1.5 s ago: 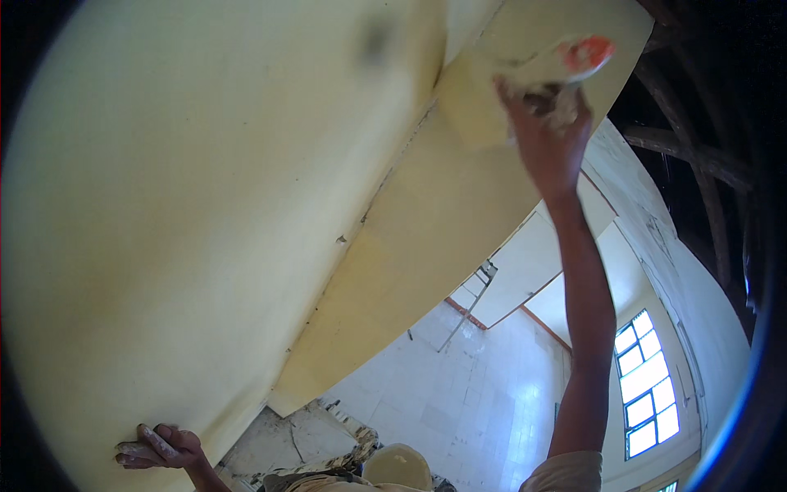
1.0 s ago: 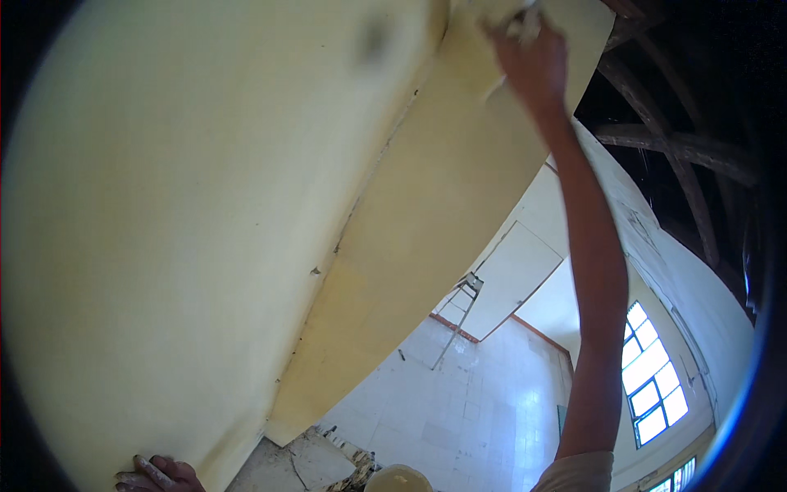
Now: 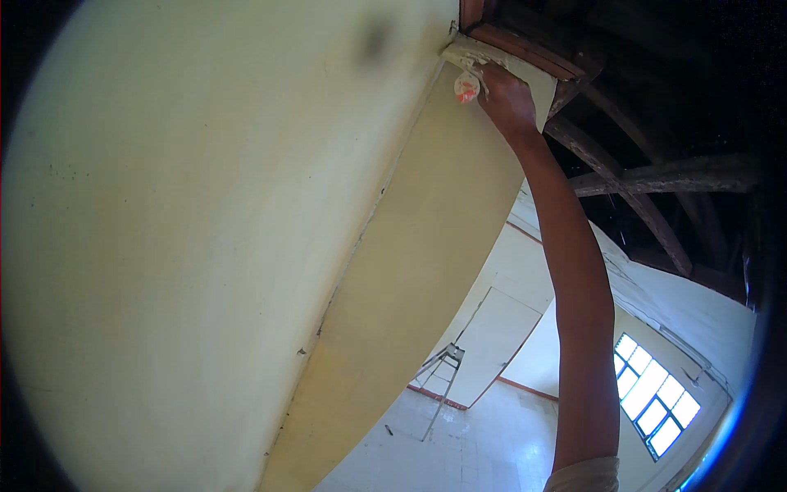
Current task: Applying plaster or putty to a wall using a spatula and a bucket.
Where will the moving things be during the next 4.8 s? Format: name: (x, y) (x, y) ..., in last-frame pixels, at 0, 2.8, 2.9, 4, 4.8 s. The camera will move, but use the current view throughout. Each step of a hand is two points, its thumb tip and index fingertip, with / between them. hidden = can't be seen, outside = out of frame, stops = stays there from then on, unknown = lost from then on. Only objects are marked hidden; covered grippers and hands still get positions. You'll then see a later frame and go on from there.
wide paint brush with orange-tipped handle: (469, 69) (425, 180) (436, 170) (404, 194) (310, 427)
right hand: (484, 90)/(476, 68) (455, 181)/(444, 154) (458, 192)/(445, 162) (397, 212)/(413, 205) (318, 445)/(310, 439)

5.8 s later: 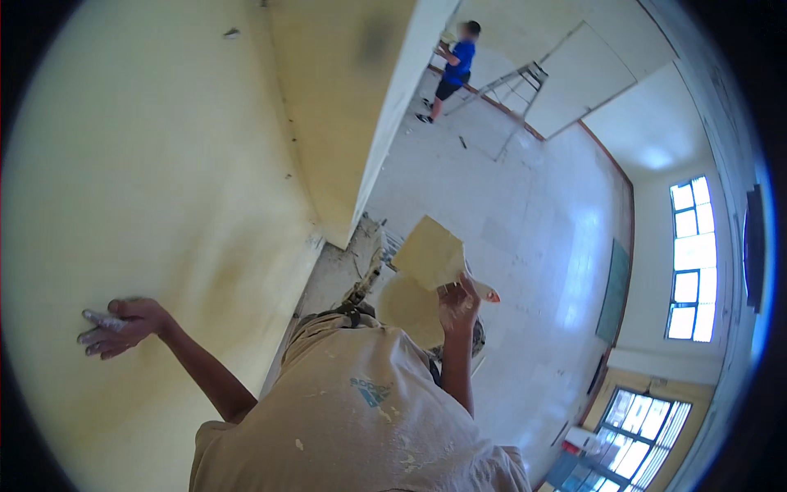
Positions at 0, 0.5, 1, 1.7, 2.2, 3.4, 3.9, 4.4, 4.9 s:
wide paint brush with orange-tipped handle: (443, 261) (458, 296) (437, 291) (460, 305) (589, 79) hidden hidden hidden hidden
right hand: (464, 278)/(460, 267) (464, 296)/(470, 296) (434, 295)/(444, 296) (473, 315)/(474, 309) (636, 104)/(660, 87) unknown

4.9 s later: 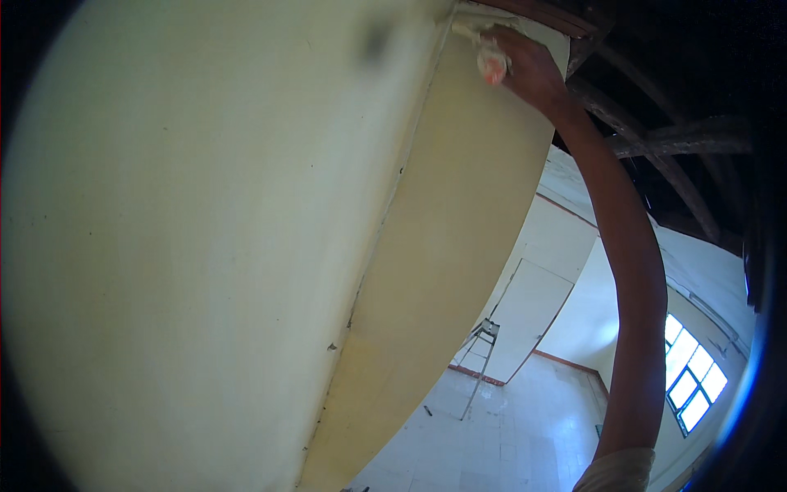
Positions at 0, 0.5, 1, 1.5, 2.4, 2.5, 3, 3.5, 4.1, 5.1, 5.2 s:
wide paint brush with orange-tipped handle: (484, 47) (451, 92) (433, 102) (359, 343) (393, 331) (377, 359) (421, 284) (430, 255) (404, 231) (330, 442) (350, 443)
right hand: (499, 64)/(485, 37) (470, 101)/(466, 77) (454, 119)/(457, 95) (361, 362)/(374, 352) (381, 341)/(394, 337) (376, 365)/(388, 362) (407, 289)/(423, 302) (417, 256)/(430, 267) (391, 263)/(414, 259) (338, 454)/(343, 447) (350, 457)/(357, 455)

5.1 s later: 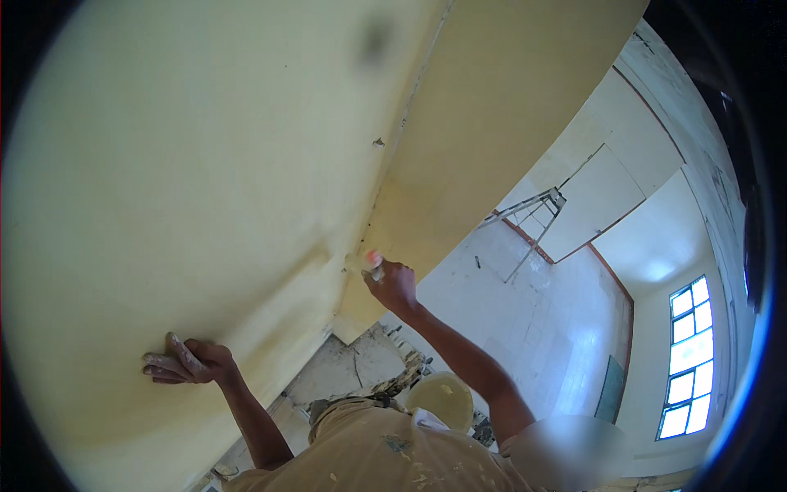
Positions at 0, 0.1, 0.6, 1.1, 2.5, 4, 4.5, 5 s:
wide paint brush with orange-tipped handle: (366, 262) (387, 267) (470, 367) (480, 402) (457, 395) (522, 327) (531, 61) (474, 112)
left hand: (187, 343)/(164, 332) (189, 342)/(167, 329) (186, 335)/(151, 334) (181, 330)/(143, 347) (163, 375)/(123, 380) (163, 371)/(130, 378) (172, 379)/(139, 386) (170, 380)/(143, 386)
right hand: (371, 277)/(378, 271) (383, 284)/(391, 283) (478, 371)/(476, 364) (487, 404)/(489, 401) (451, 399)/(460, 394) (527, 334)/(536, 323) (513, 78)/(531, 80) (469, 122)/(500, 116)

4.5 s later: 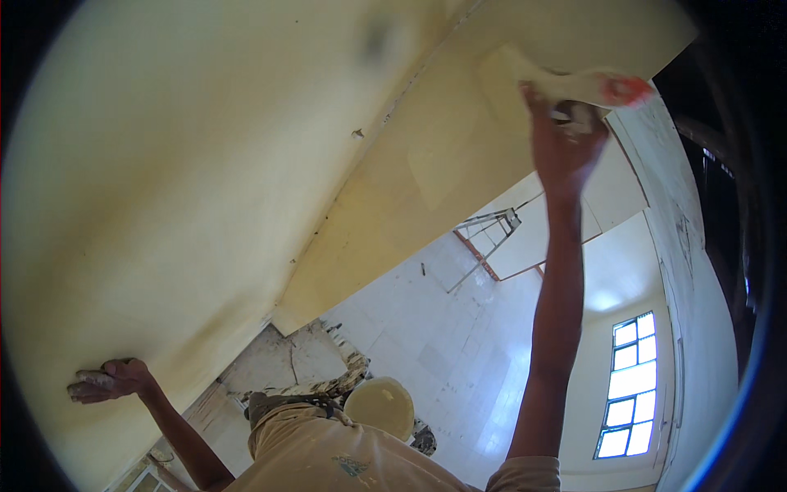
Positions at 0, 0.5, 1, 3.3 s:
wide paint brush with orange-tipped handle: (547, 86) (471, 122) (527, 68) hidden
right hand: (524, 98)/(541, 104) (464, 131)/(496, 131) (546, 85)/(552, 73) unknown

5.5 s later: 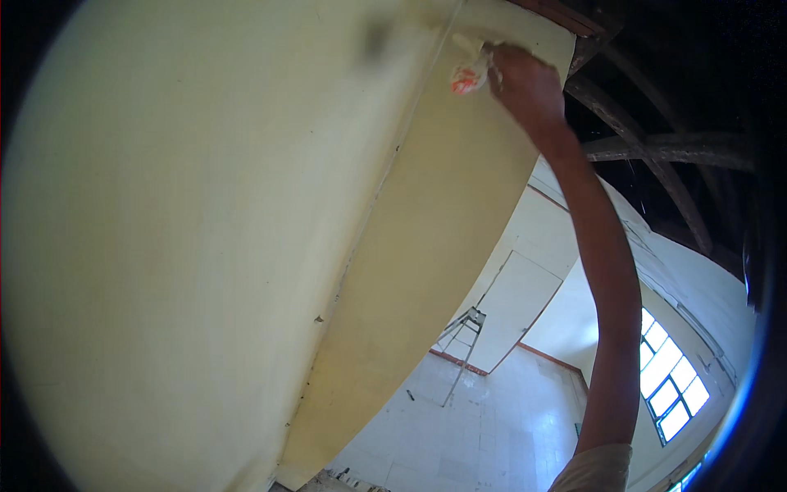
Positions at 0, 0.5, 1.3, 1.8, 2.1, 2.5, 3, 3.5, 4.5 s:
wide paint brush with orange-tipped handle: (473, 61) (418, 176) (380, 272) (335, 371) (341, 356) (340, 368) (339, 381) (341, 426) hidden
right hand: (499, 71)/(488, 47) (427, 190)/(429, 169) (375, 282)/(395, 285) (345, 380)/(349, 377) (342, 372)/(352, 361) unknown

